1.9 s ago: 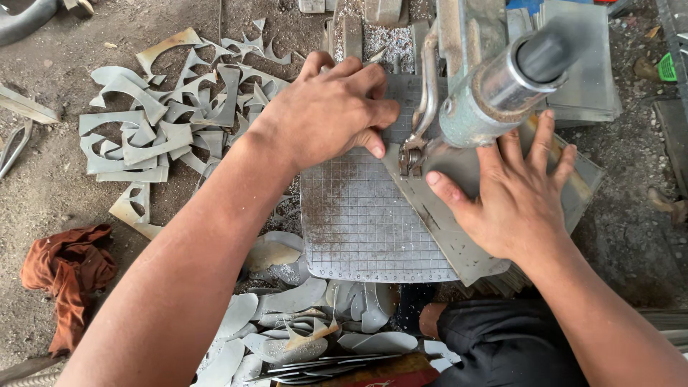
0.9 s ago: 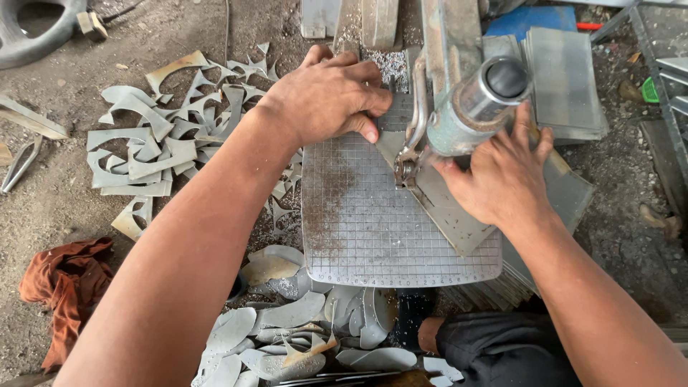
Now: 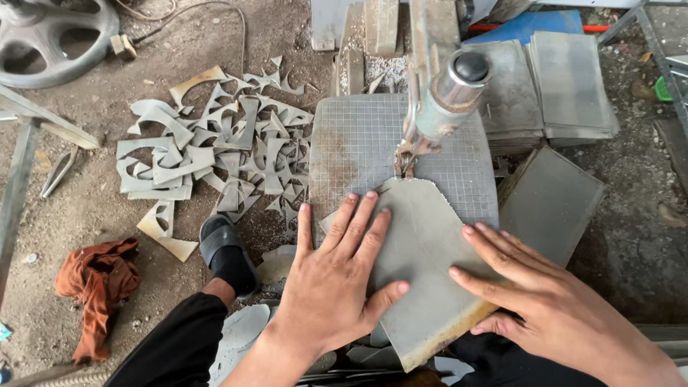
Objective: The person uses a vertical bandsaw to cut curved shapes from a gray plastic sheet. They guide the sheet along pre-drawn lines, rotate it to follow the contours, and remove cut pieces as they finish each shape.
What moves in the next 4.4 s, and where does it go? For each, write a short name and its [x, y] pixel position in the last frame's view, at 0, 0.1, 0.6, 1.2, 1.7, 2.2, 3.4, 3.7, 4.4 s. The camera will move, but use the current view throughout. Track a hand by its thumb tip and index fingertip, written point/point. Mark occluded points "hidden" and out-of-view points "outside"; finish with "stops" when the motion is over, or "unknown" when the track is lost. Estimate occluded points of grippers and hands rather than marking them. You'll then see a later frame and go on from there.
small gray plastic sheet with yellowed edge: [417, 263] [417, 261] [410, 257] [411, 242] [410, 219] [410, 200] [396, 170] [392, 155] [398, 137]
left hand: [407, 287]/[382, 212] [402, 271]/[375, 200] [395, 256]/[374, 192] [400, 225]/[378, 167] [391, 194]/[379, 139] [389, 170]/[381, 121] [397, 105]/[417, 81] [404, 88]/[417, 64] [391, 80]/[380, 22]
right hand: [487, 333]/[451, 273] [474, 338]/[444, 271] [455, 338]/[440, 277] [456, 315]/[438, 256] [448, 289]/[434, 227] [451, 266]/[433, 204] [411, 227]/[445, 155] [402, 214]/[446, 152] [407, 194]/[441, 143]

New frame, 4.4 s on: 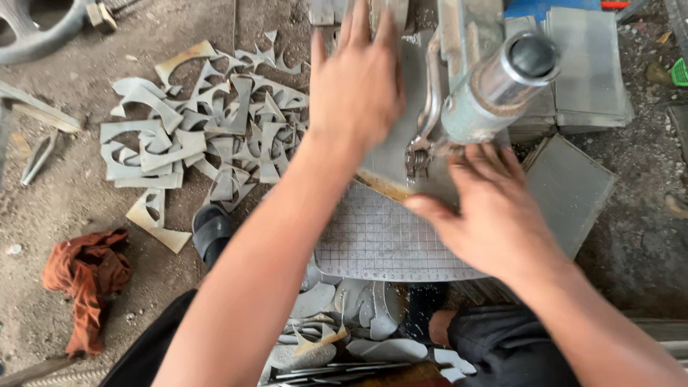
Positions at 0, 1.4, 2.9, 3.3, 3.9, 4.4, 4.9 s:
small gray plastic sheet with yellowed edge: [403, 134] [431, 136] [512, 186] [512, 198] [516, 188] [500, 189] [396, 160]
left hand: [397, 66]/outside [421, 52]/outside [399, 189]/[402, 193] [385, 176]/[403, 173] [394, 159]/[398, 157] [385, 160]/[381, 117] [410, 341]/[427, 302]
right hand: [411, 201]/[452, 144] [442, 139]/[442, 89] [464, 214]/[469, 160] [459, 209]/[476, 154] [459, 191]/[467, 143] [467, 179]/[469, 155] [445, 313]/[441, 273]

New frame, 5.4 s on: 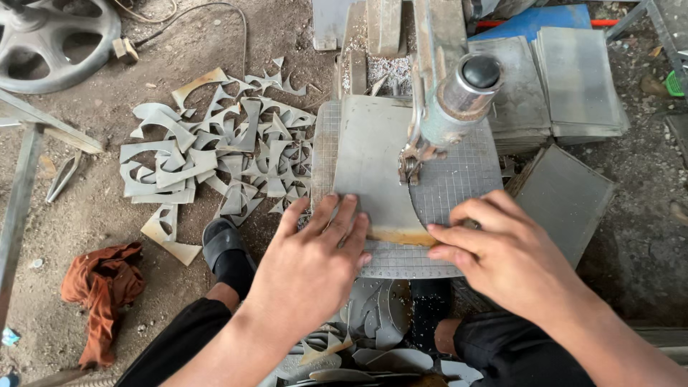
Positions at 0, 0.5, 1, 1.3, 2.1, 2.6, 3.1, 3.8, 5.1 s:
small gray plastic sheet with yellowed edge: [374, 170] [370, 166] [372, 158] [373, 159] [373, 145] [369, 129] [340, 148] [330, 144] [389, 257]
left hand: [365, 258]/[358, 217] [378, 243]/[362, 189] [382, 234]/[365, 180] [383, 241]/[369, 184] [381, 216]/[373, 159] [378, 198]/[374, 141] [366, 220]/[367, 173] [371, 215]/[368, 161] [382, 352]/[376, 273]
right hand: [447, 255]/[432, 228] [457, 243]/[441, 227] [459, 235]/[453, 227] [453, 247]/[454, 234] [441, 221]/[454, 213] [438, 204]/[456, 195] [457, 156]/[445, 150] [456, 127]/[450, 113] [446, 245]/[429, 224]

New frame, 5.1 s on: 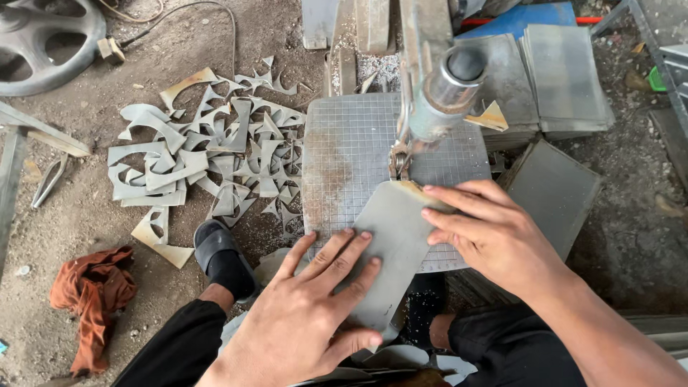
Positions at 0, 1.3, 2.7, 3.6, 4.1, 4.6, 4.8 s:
small gray plastic sheet with yellowed edge: [387, 247] [392, 228] [398, 193] [393, 177] [391, 162] [387, 146] [385, 140]
left hand: [381, 340]/[374, 263] [366, 264]/[380, 202] [389, 207]/[378, 148] [386, 181]/[372, 126] [374, 171]/[371, 117] [374, 155]/[361, 105] [375, 151]/[353, 102]
right hand: [443, 235]/[426, 214] [447, 200]/[426, 180] [434, 145]/[432, 108] [427, 240]/[428, 201] [419, 246]/[430, 193] [434, 200]/[429, 163] [435, 191]/[431, 158]

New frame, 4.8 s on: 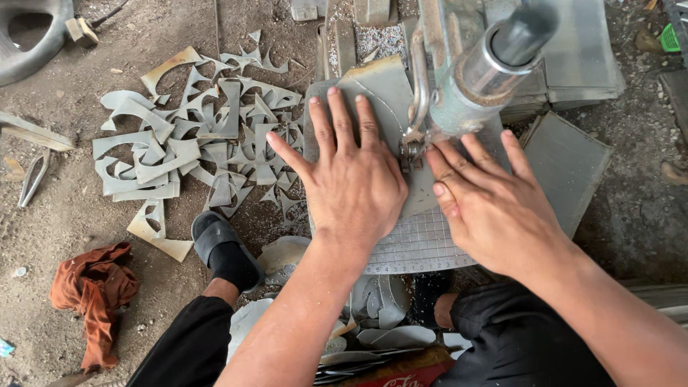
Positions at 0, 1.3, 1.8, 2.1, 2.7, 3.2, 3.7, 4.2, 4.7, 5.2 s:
small gray plastic sheet with yellowed edge: [387, 138] [378, 136] [362, 138] [355, 138] [338, 166] [349, 195] [346, 189] [343, 180] [348, 174] [193, 153]
oval gray plastic cutout: hidden hidden hidden hidden hidden hidden hidden hidden [370, 195] [390, 372]
left hand: [377, 150]/[351, 96] [375, 86]/[364, 70] [381, 98]/[363, 74] [383, 153]/[389, 91] [378, 172]/[354, 123] [382, 208]/[357, 152] [378, 186]/[370, 139] [377, 164]/[370, 119] [339, 194]/[290, 171] [145, 151]/[128, 168]
right hand: [443, 190]/[436, 154] [431, 113]/[417, 70] [405, 66]/[402, 56] [393, 44]/[393, 47] [432, 170]/[435, 156] [438, 187]/[424, 170] [440, 163]/[433, 149] [441, 142]/[431, 131] [386, 263]/[386, 219] [562, 272]/[557, 243]

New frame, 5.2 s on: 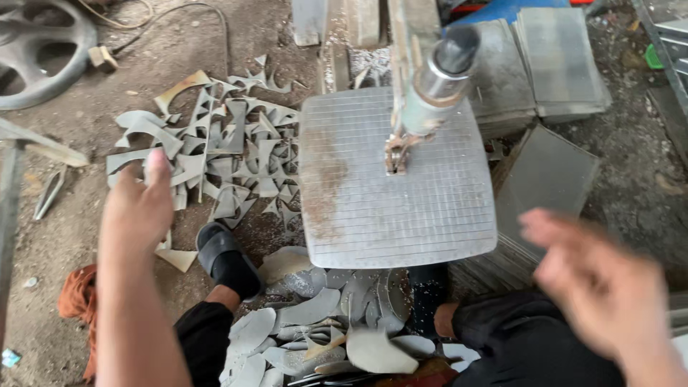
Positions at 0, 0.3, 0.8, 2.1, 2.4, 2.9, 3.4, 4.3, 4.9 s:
small gray plastic sheet with yellowed edge: [202, 156] [218, 185] [218, 185] [218, 185] hidden hidden hidden hidden hidden
large gray plastic sheet with traced curves: [546, 188] [545, 199] [651, 236] [285, 266] [258, 202] [264, 156] [268, 138] [261, 128] [258, 133]
oval gray plastic cutout: [378, 353] [391, 342] stops
left hand: [159, 146]/[143, 163] [237, 285]/[231, 295] [318, 301]/[313, 291] [211, 305]/[202, 288] [166, 216]/[164, 218] [182, 155]/[171, 156] [196, 131]/[174, 134] [192, 120]/[165, 114] [188, 132]/[163, 140]
right hand: [544, 261]/[540, 236] [540, 236]/[563, 255] [609, 236]/[613, 238] [443, 256]/[439, 220] [400, 253]/[446, 221] [388, 241]/[444, 221] [381, 225]/[436, 216] [378, 210]/[433, 204] [379, 206]/[436, 202]

